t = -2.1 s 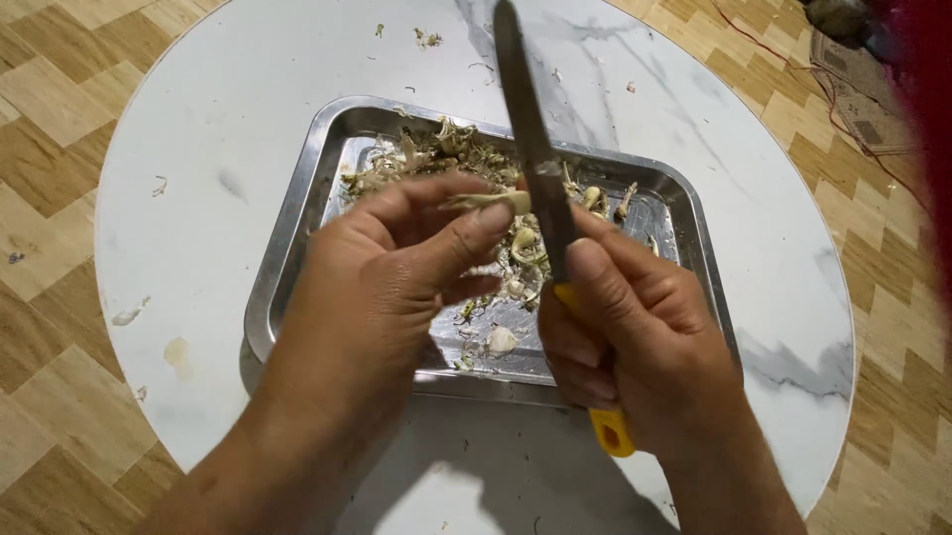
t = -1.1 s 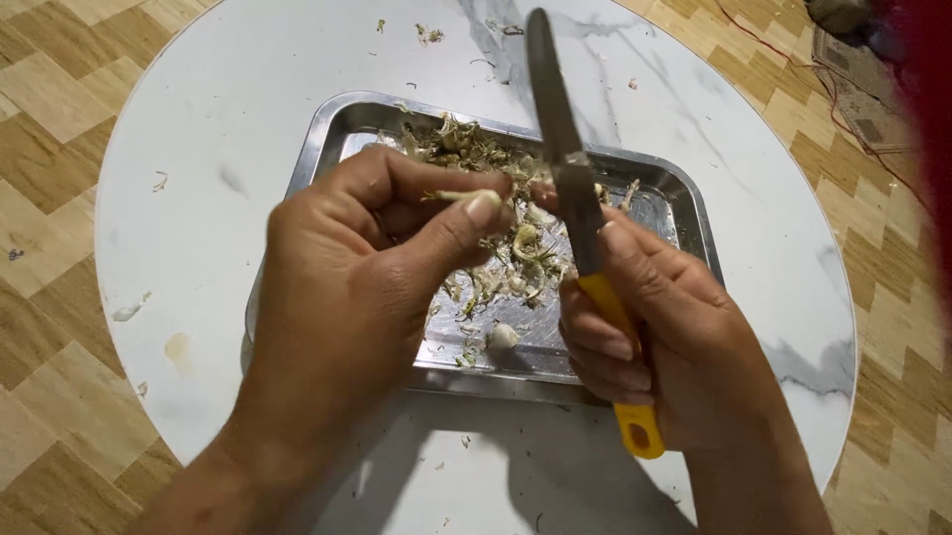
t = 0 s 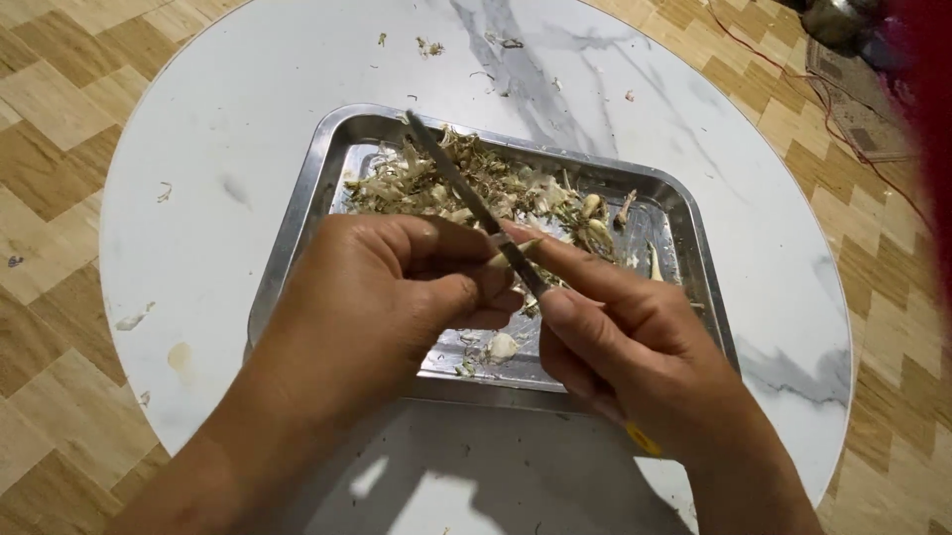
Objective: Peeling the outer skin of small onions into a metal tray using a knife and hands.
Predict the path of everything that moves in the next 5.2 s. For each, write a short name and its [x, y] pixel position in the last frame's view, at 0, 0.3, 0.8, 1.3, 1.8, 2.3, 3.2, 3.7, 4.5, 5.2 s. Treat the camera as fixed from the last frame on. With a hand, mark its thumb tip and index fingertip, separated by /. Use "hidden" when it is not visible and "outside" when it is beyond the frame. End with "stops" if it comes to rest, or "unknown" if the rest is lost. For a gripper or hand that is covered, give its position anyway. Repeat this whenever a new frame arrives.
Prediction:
yellow-handled knife: [530, 279] [585, 249] [574, 255] [559, 262] [556, 254] [513, 262] [593, 238] [535, 263] [554, 274] [539, 273]
small pale onion: [509, 257] [532, 246] [528, 245] [518, 260] [515, 262] [494, 255] [494, 232] [484, 227] [442, 247] [494, 263]
left hand: [498, 282]/[519, 260] [523, 254]/[504, 286] [480, 227]/[494, 231] [526, 281]/[528, 249] [511, 282]/[540, 247] [504, 267]/[511, 253] [510, 255]/[505, 239] [498, 247]/[495, 227] [458, 262]/[452, 260] [510, 274]/[519, 244]
right hand: [556, 304]/[507, 230] [617, 268]/[536, 228] [594, 265]/[522, 223] [579, 274]/[521, 290] [581, 285]/[522, 231] [535, 298]/[501, 239] [604, 243]/[545, 248] [549, 282]/[516, 221] [560, 274]/[506, 255] [550, 286]/[493, 252]

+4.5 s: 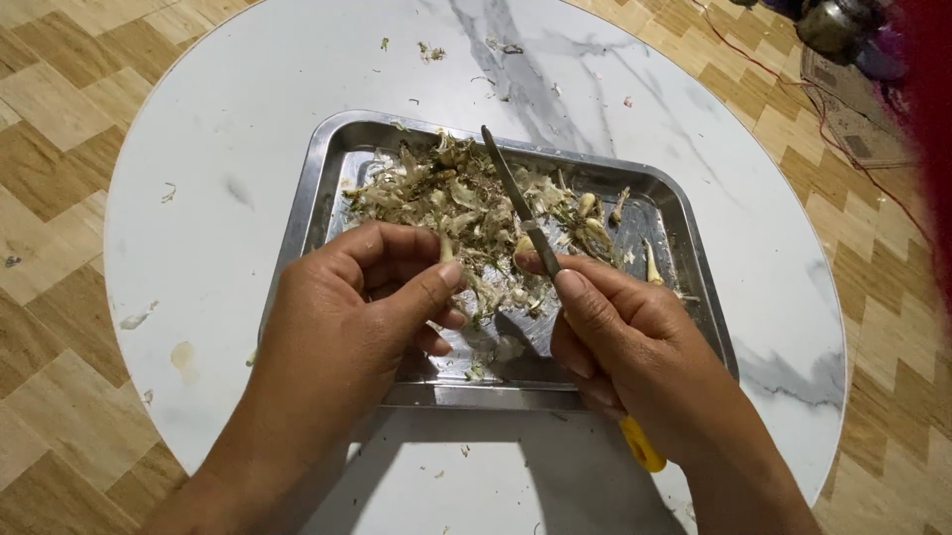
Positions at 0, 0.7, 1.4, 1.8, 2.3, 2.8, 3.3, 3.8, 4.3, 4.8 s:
yellow-handled knife: [558, 279] [544, 280] [512, 279] [551, 269] [564, 262] [565, 265] [543, 270] [568, 259] [598, 247] [567, 255]
small pale onion: [448, 253] [500, 269] [470, 232] [511, 256] [518, 250] [518, 250] [510, 256] [523, 253] [551, 228] [523, 254]
left hand: [463, 268]/[457, 266] [515, 280]/[524, 250] [473, 234]/[478, 236] [504, 274]/[528, 269] [505, 273]/[520, 262] [510, 273]/[519, 262] [512, 285]/[526, 278] [506, 258]/[525, 274] [482, 236]/[498, 274] [503, 250]/[531, 257]
right hand: [564, 280]/[509, 261] [556, 292]/[498, 258] [526, 309]/[489, 244] [570, 291]/[530, 231] [593, 287]/[543, 235] [592, 285]/[533, 231] [573, 296]/[524, 234] [600, 290]/[531, 249] [620, 264]/[613, 322] [601, 299]/[554, 222]

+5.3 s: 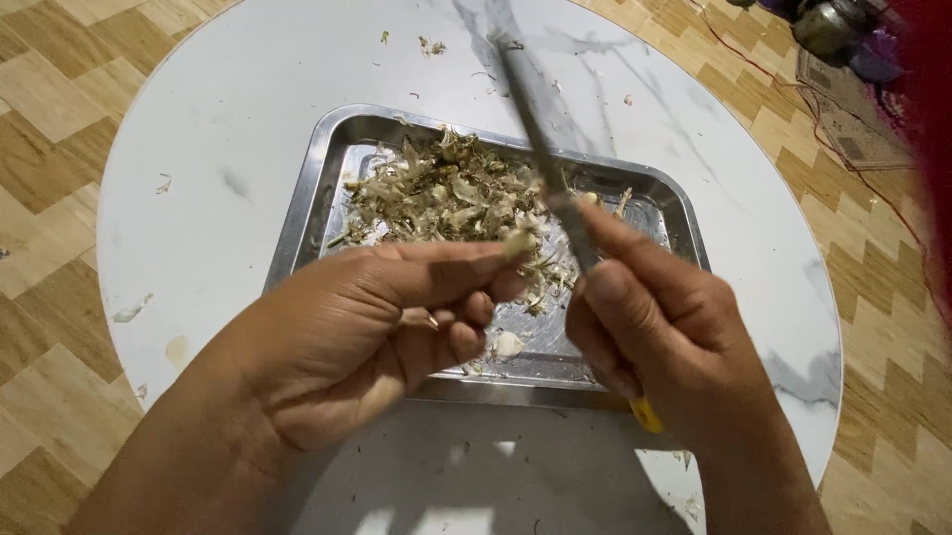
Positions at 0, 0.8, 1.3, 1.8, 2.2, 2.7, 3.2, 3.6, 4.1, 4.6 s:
yellow-handled knife: [576, 235] [536, 279] [535, 268] [550, 265] [535, 270] [537, 271] [530, 277] [560, 259] [564, 260] [553, 264]
small pale onion: [516, 245] [500, 235] [499, 227] [498, 223] [507, 223] [498, 242] [500, 239] [507, 238] [503, 240] [510, 248]
left hand: [487, 266]/[530, 251] [501, 251]/[492, 242] [499, 243]/[493, 221] [478, 224]/[511, 225] [492, 240]/[491, 235] [493, 260]/[508, 264] [499, 267]/[512, 277] [502, 271]/[523, 253] [505, 271]/[522, 255] [507, 273]/[514, 260]
right hand: [605, 285]/[562, 196] [559, 296]/[509, 210] [555, 282]/[512, 202] [570, 288]/[528, 225] [553, 288]/[521, 204] [551, 292]/[511, 213] [552, 296]/[521, 200] [582, 287]/[541, 221] [586, 290]/[544, 220] [572, 294]/[526, 232]

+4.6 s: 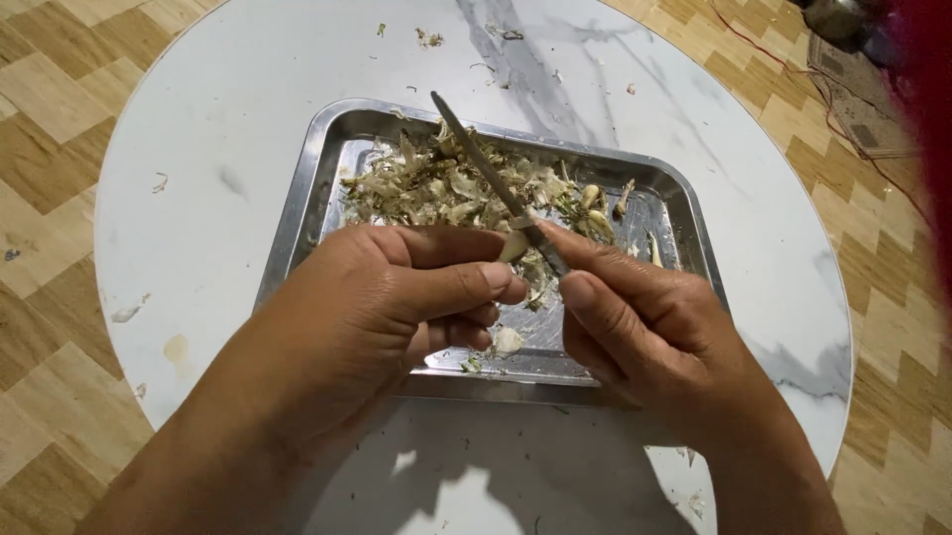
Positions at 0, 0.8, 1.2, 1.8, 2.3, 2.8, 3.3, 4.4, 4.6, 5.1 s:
yellow-handled knife: [558, 265] [566, 267] [543, 276] [564, 246] [594, 246] [570, 259] [558, 256] [565, 262] stops
small pale onion: [513, 248] [514, 247] [510, 237] [516, 232] [521, 228] [516, 234] [515, 233] [521, 240] [527, 252] [529, 257]
left hand: [511, 275]/[518, 260] [513, 283]/[530, 269] [500, 259]/[525, 266] [518, 266]/[538, 234] [495, 261]/[528, 224] [495, 258]/[525, 235] [517, 255]/[529, 257] [514, 259]/[549, 247] [518, 263]/[549, 267] [515, 280]/[535, 273]
right hand: [578, 295]/[530, 232] [591, 292]/[540, 224] [564, 303]/[517, 215] [587, 268]/[535, 221] [623, 256]/[541, 213] [596, 279]/[537, 212] [580, 287]/[531, 226] [601, 295]/[535, 217] [609, 291]/[527, 240] [597, 286]/[526, 240]

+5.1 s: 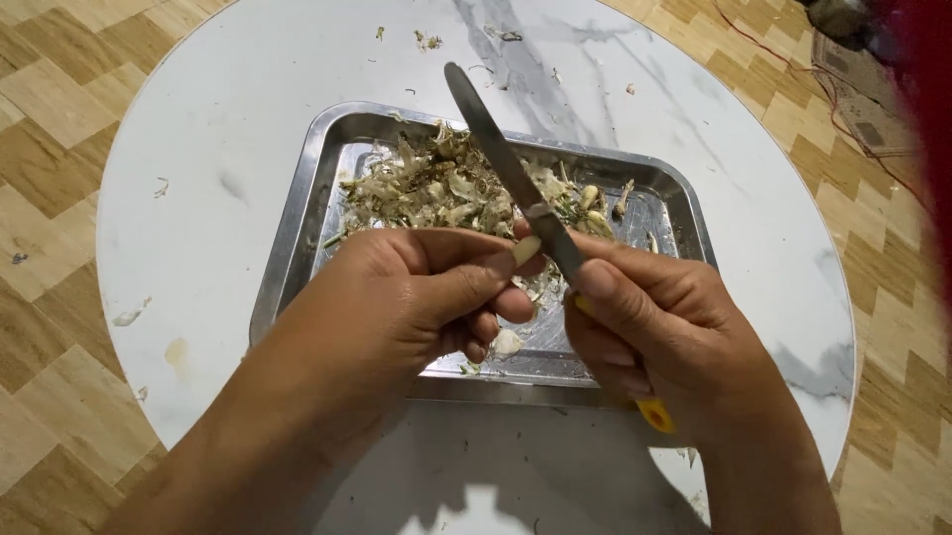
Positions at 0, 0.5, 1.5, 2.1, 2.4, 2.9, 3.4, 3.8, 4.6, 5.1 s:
yellow-handled knife: [564, 253] [590, 271] [574, 272] [574, 267] [571, 274] [573, 268] [559, 255] [546, 263] [557, 270] [541, 295]
small pale onion: [524, 250] [541, 289] [511, 258] [524, 247] [524, 256] [533, 257] [515, 231] [514, 229] [501, 243] [507, 256]
left hand: [510, 272]/[530, 266] [513, 298]/[552, 318] [500, 281]/[511, 269] [530, 263]/[527, 253] [516, 282]/[519, 254] [532, 277]/[529, 255] [512, 257]/[515, 234] [505, 256]/[513, 236] [499, 281]/[512, 241] [512, 293]/[529, 265]
right hand: [590, 276]/[521, 233] [634, 287]/[535, 274] [599, 279]/[603, 326] [595, 282]/[526, 231] [595, 286]/[532, 262] [601, 292]/[544, 238] [575, 267]/[523, 196] [566, 286]/[521, 202] [582, 298]/[538, 208] [561, 308]/[513, 225]

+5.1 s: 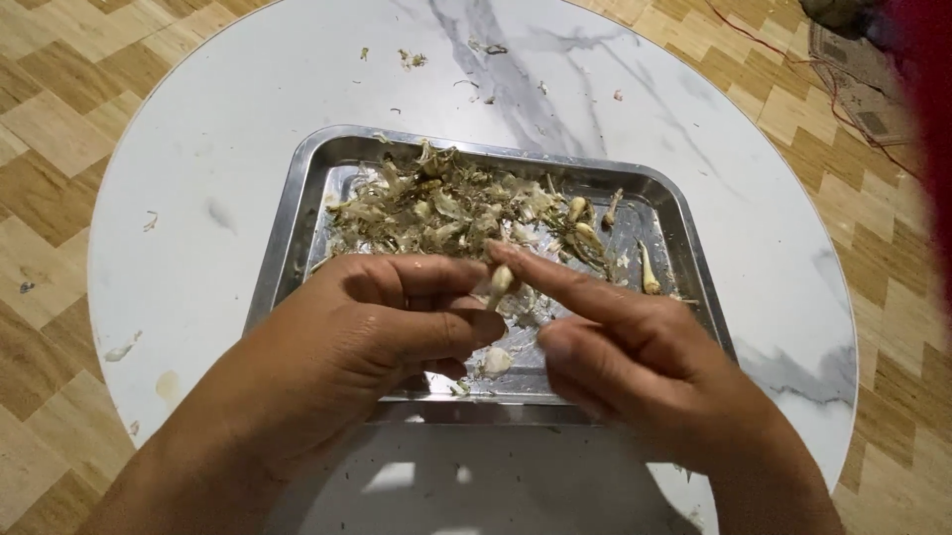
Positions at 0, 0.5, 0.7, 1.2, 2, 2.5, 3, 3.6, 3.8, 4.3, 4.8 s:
yellow-handled knife: [533, 324] [562, 289] [568, 296] [577, 307] [572, 270] [557, 269] [546, 271] [539, 285] [516, 302] [516, 301] [531, 302]
small pale onion: [498, 284] [516, 288] [520, 285] [524, 301] [504, 269] [503, 265] [490, 251] [492, 256] [484, 264] [487, 260] [490, 272]
left hand: [502, 324]/[522, 289] [514, 329]/[528, 301] [515, 327]/[530, 292] [516, 335]/[534, 321] [487, 314]/[510, 289] [499, 302]/[524, 276] [468, 286]/[508, 258] [475, 288]/[498, 245] [472, 295]/[506, 295] [476, 296]/[509, 294] [481, 304]/[506, 300]
right hand: [553, 338]/[503, 252] [587, 322]/[532, 270] [598, 326]/[537, 252] [604, 332]/[536, 264] [593, 290]/[525, 238] [576, 296]/[523, 233] [571, 297]/[519, 224] [562, 314]/[517, 221] [539, 321]/[494, 243] [537, 322]/[497, 235] [552, 321]/[501, 248]

